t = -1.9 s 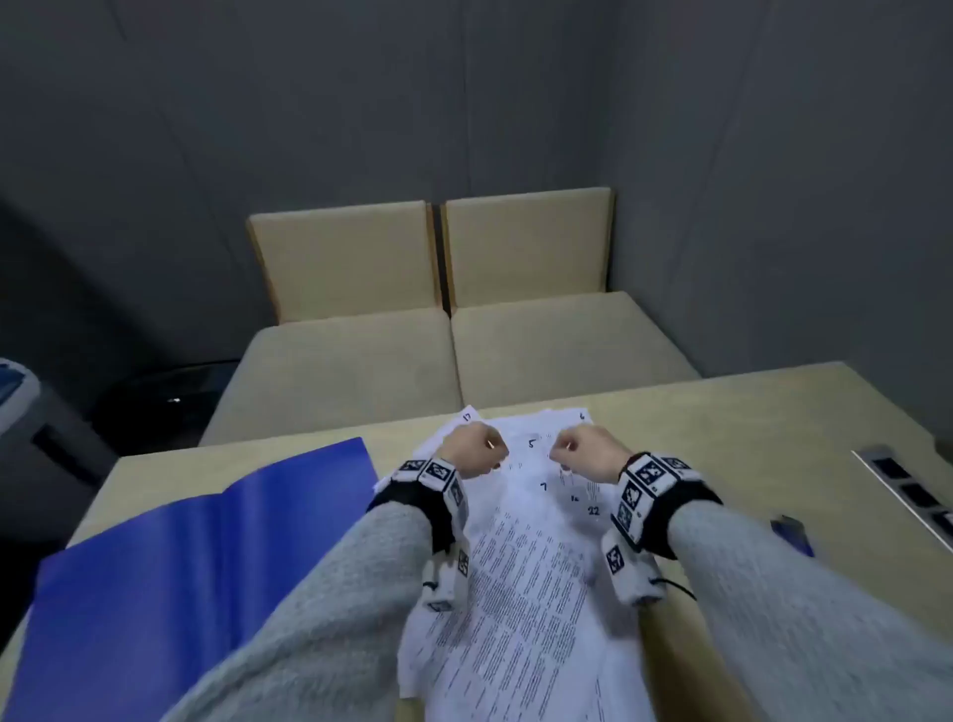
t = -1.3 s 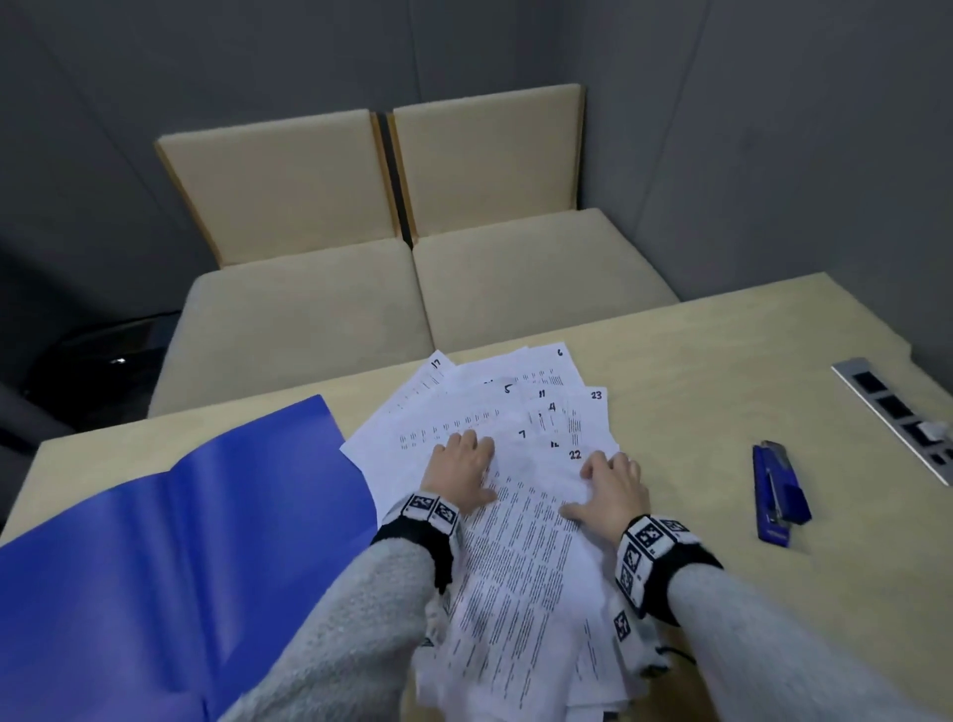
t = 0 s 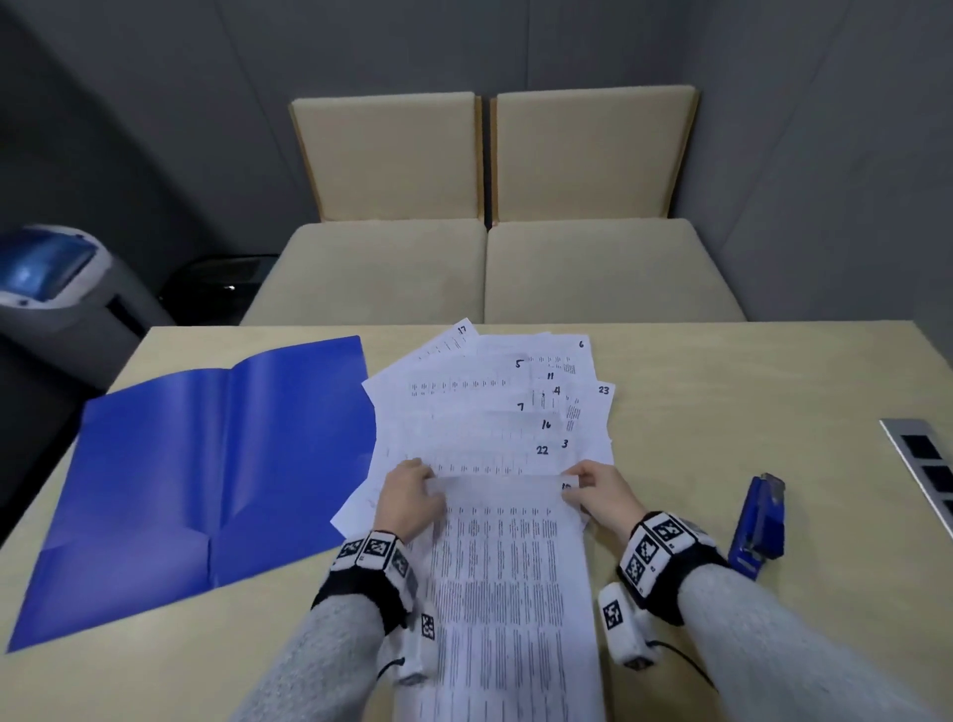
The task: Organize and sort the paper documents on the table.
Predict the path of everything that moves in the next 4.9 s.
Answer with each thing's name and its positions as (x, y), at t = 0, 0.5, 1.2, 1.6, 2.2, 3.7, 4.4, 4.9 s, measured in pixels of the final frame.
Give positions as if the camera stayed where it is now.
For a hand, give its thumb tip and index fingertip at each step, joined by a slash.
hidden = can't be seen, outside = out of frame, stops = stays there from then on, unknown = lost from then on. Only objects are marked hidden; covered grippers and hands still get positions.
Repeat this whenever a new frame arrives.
pile of numbered printed papers: (488, 469) (491, 462) (482, 444) (489, 442) (485, 418) (473, 475) (473, 475) (478, 440)
printed sheet numbered 4: hidden hidden hidden hidden hidden (585, 316) (472, 416) (592, 543)
printed sheet numbered 5: (454, 387) (454, 387) (454, 387) (454, 387) (458, 387) (423, 305) (452, 273) (547, 467)
left hand: (434, 493)/(435, 492) (427, 489)/(429, 480) (406, 473)/(408, 441) (460, 427)/(436, 412) (436, 423)/(421, 392) (331, 275)/(336, 263) (443, 248)/(438, 274) (453, 494)/(460, 451)
right hand: (571, 496)/(561, 482) (557, 496)/(567, 479) (568, 495)/(567, 493) (576, 474)/(566, 462) (561, 391)/(561, 387) (681, 263)/(688, 260) (542, 262)/(540, 272) (624, 466)/(627, 458)

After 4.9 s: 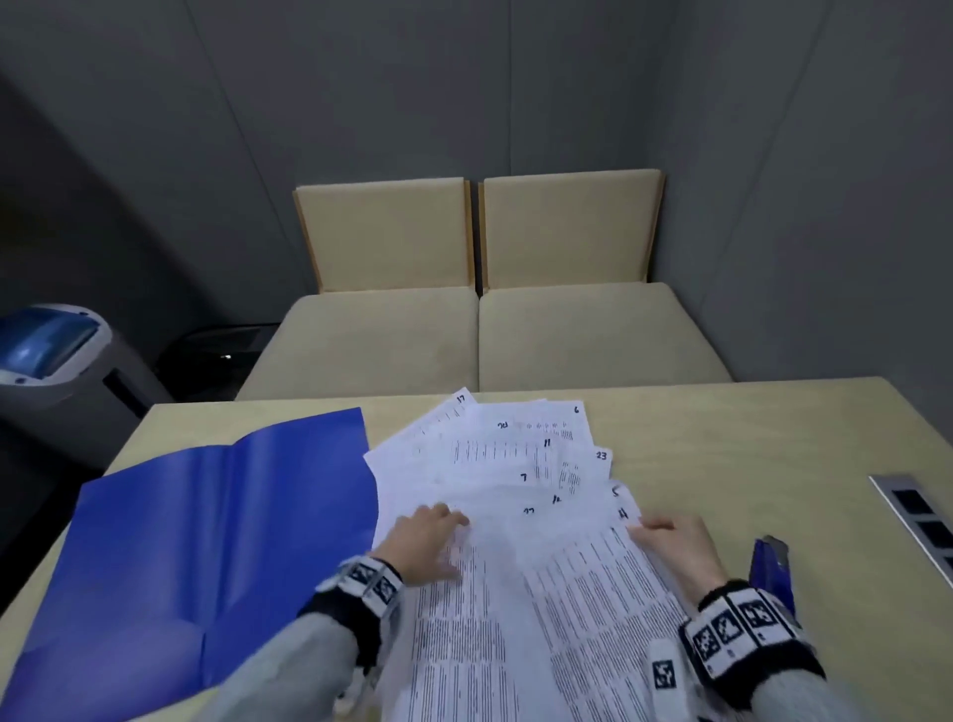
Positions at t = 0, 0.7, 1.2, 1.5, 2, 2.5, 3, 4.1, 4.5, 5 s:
pile of numbered printed papers: (484, 514) (494, 516) (489, 519) (488, 521) (490, 503) (481, 479) (469, 491) stops
printed sheet numbered 4: (603, 618) (564, 677) (538, 668) (523, 661) (508, 653) (499, 602) (500, 608) (539, 666) (539, 668) (521, 673)
printed sheet numbered 5: (551, 536) (521, 577) (503, 569) (495, 562) (487, 564) hidden hidden hidden hidden hidden
printed sheet numbered 6: (546, 418) (546, 418) (546, 418) (546, 418) (546, 418) (554, 420) (529, 434) (667, 421) (651, 392) (491, 525)
left hand: (459, 571)/(464, 524) (457, 601)/(449, 513) (424, 542)/(402, 529) (409, 555)/(402, 548) (431, 595)/(407, 566) (419, 582)/(402, 543) (415, 575)/(399, 549) (472, 576)/(474, 560) (477, 559)/(472, 572) (464, 585)/(461, 597)
right hand: (628, 534)/(631, 525) (620, 609)/(619, 602) (592, 599)/(585, 589) (580, 589)/(573, 576) (558, 580)/(560, 560) (578, 424)/(586, 429) (554, 466)/(559, 473) (760, 436)/(766, 422) (740, 418)/(740, 409) (551, 511)/(543, 506)

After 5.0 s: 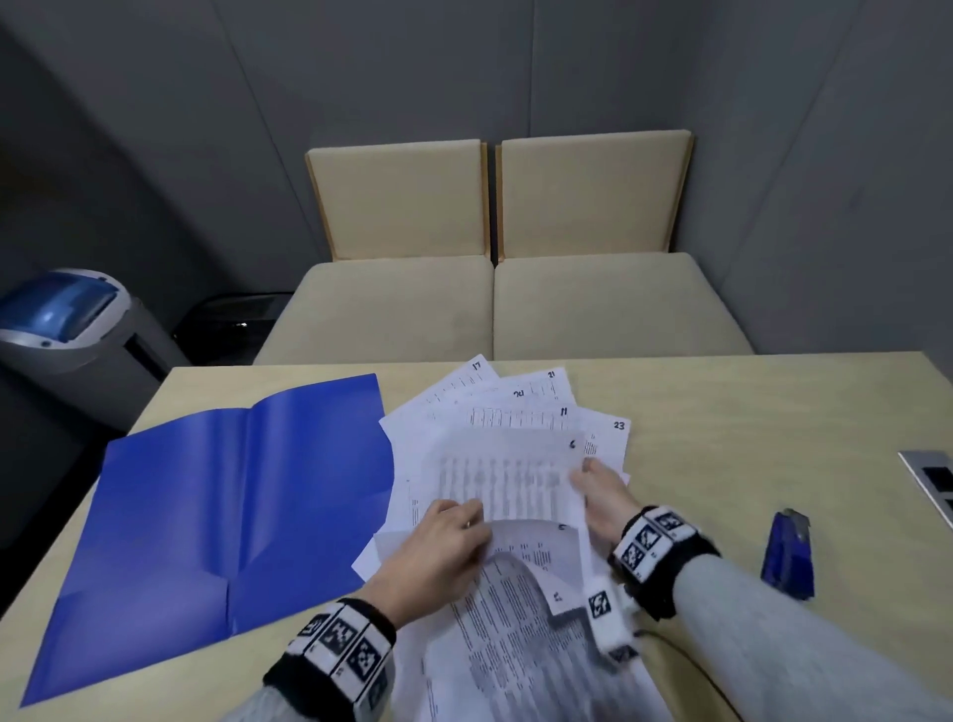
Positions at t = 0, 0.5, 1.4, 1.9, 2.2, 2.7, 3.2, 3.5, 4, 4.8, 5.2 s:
printed sheets numbered 7 and 8: hidden hidden (491, 446) (497, 450) (489, 438) (506, 439) (516, 435) (516, 440) (522, 437) (537, 405) (555, 400)
left hand: (479, 548)/(476, 558) (469, 552)/(477, 552) (484, 548)/(484, 528) (480, 545)/(482, 528) (477, 547)/(480, 527) (473, 498)/(475, 480) (466, 463)/(472, 462) (489, 455)/(507, 409) (470, 443)/(492, 439) (533, 408)/(528, 389) (534, 412)/(551, 379)
right hand: (567, 479)/(559, 474) (551, 490)/(540, 519) (536, 434)/(544, 443) (550, 446)/(551, 443) (549, 419)/(546, 424) (572, 457)/(570, 451) (563, 429)/(558, 426) (544, 449)/(545, 448) (541, 428)/(553, 437) (580, 368)/(580, 369) (607, 376)/(605, 372)

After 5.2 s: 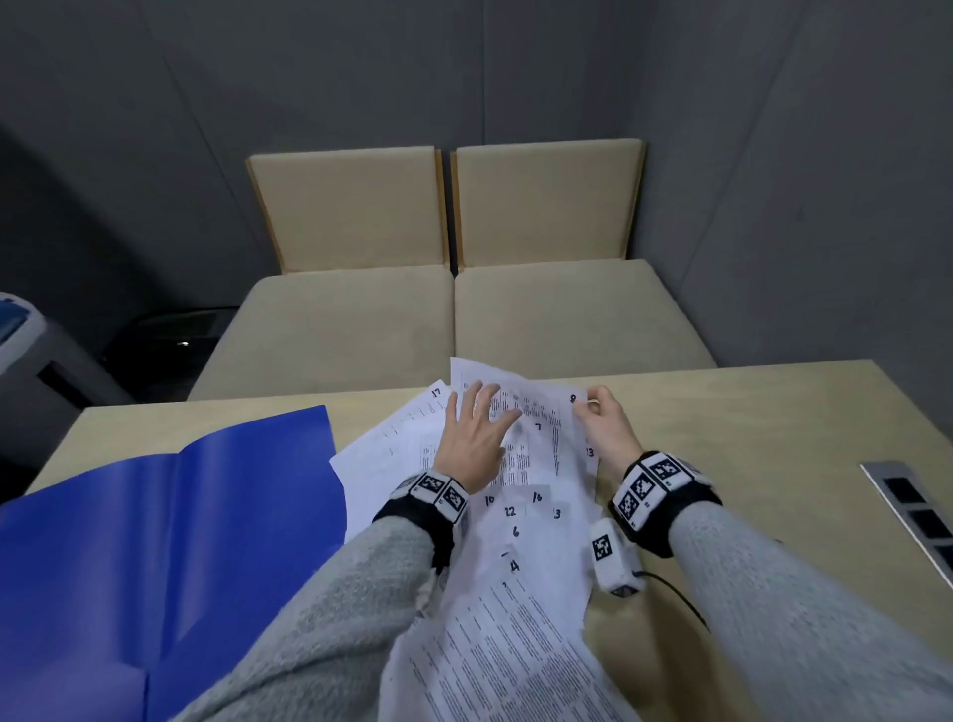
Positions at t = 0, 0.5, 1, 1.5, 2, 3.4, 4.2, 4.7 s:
printed sheet numbered 4: (506, 662) (506, 662) (506, 662) (506, 662) (548, 698) (533, 699) (516, 713) outside
printed sheet numbered 6: (468, 560) (468, 560) (468, 560) (468, 560) (468, 560) (480, 564) (460, 584) (447, 612)
printed sheets numbered 7 and 8: (521, 432) (527, 435) (517, 435) (529, 395) (628, 356) (682, 461) (655, 392) (538, 444)
left hand: (499, 446)/(516, 409) (495, 448)/(488, 419) (511, 404)/(509, 406) (486, 400)/(487, 360) (481, 623)/(467, 607) (475, 592)/(473, 562) (460, 611)/(436, 595) (446, 632)/(429, 606)
right hand: (575, 403)/(572, 399) (584, 418)/(581, 417) (568, 404)/(562, 408) (588, 391)/(582, 381) (709, 377)/(711, 365) (754, 469)/(753, 453) (718, 411)/(726, 393) (606, 434)/(599, 413)

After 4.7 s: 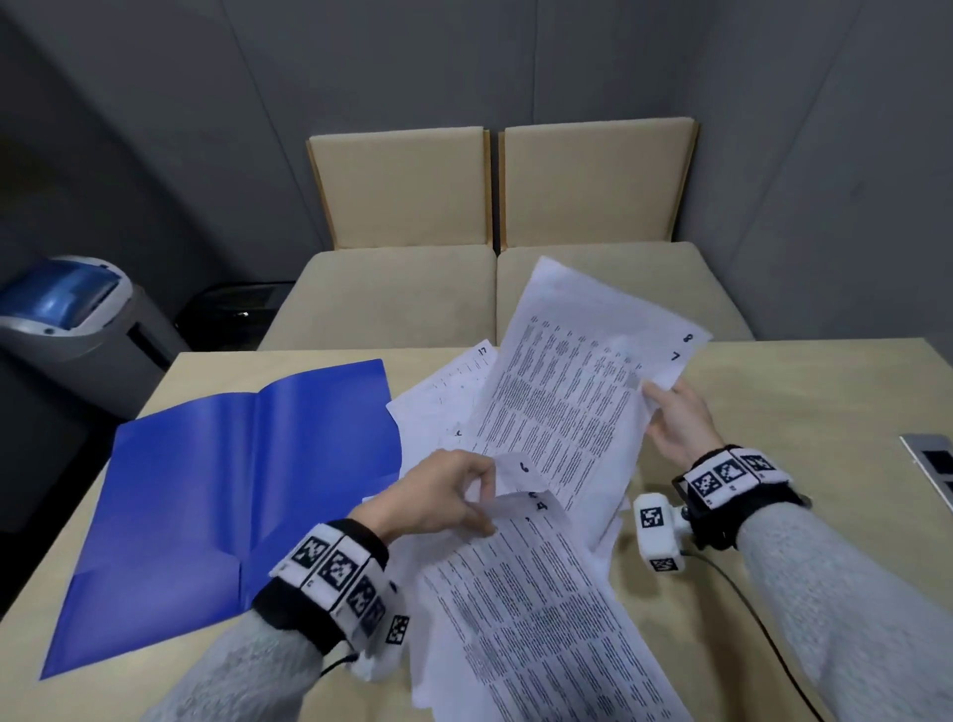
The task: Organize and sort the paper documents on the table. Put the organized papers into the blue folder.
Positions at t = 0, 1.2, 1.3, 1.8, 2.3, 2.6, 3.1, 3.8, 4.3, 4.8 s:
blue stapler: (788, 539) (788, 539) (788, 539) (788, 539) (788, 539) (788, 539) (788, 539) (791, 543) (853, 433) (650, 399)
pile of numbered printed papers: (447, 424) (447, 424) (447, 424) (447, 424) (447, 424) (447, 424) (447, 424) (447, 424) (447, 424) (534, 471)
printed sheet numbered 4: (543, 625) (507, 626) (507, 627) (518, 633) (521, 637) (531, 641) (588, 602) (681, 574) (812, 564) (785, 566)
printed sheet numbered 5: hidden hidden hidden hidden hidden hidden (585, 474) (643, 460) (745, 462) (743, 460)
printed sheets numbered 7 and 8: (578, 390) (496, 477) (496, 477) (496, 477) (494, 478) (502, 475) (593, 434) (639, 429) (725, 434) (750, 433)
left hand: (494, 528)/(481, 504) (500, 549)/(484, 524) (507, 529)/(488, 524) (509, 539)/(502, 522) (517, 548)/(518, 511) (523, 551)/(522, 513) (519, 474)/(468, 453) (596, 515)/(562, 470) (699, 509)/(665, 470) (567, 499)/(532, 477)
right hand: (642, 383)/(637, 365) (541, 525)/(567, 512) (540, 525)/(568, 514) (545, 530)/(556, 522) (549, 504)/(547, 505) (544, 564)/(554, 500) (644, 532)/(664, 494) (801, 532)/(802, 503) (865, 420)/(879, 406) (666, 389)/(646, 383)

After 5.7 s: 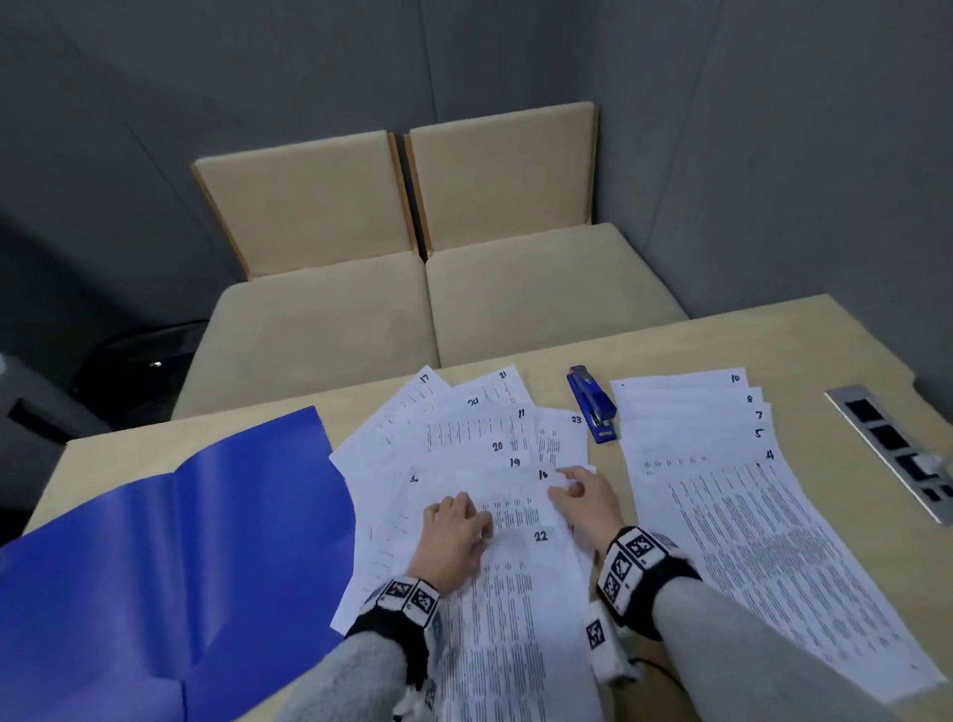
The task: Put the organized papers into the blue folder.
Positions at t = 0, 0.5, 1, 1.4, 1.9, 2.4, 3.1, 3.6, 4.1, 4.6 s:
pile of numbered printed papers: (476, 536) (432, 560) (402, 559) (380, 583) (380, 594) (358, 613) (383, 589) (382, 594) (394, 580) (383, 583)
left hand: (488, 535)/(486, 529) (488, 504)/(484, 504) (481, 522)/(474, 535) (467, 534)/(463, 543) (462, 543)/(454, 562) (458, 506)/(449, 523) (462, 521)/(466, 521) (462, 510)/(465, 511) (459, 516)/(465, 509) (458, 519)/(463, 506)
right hand: (553, 491)/(554, 477) (561, 483)/(559, 488) (556, 493)/(556, 493) (558, 487)/(560, 479) (531, 520)/(541, 516) (541, 529)/(548, 527) (543, 515)/(554, 522) (556, 491)/(555, 505) (547, 510)/(563, 492) (542, 490)/(545, 487)

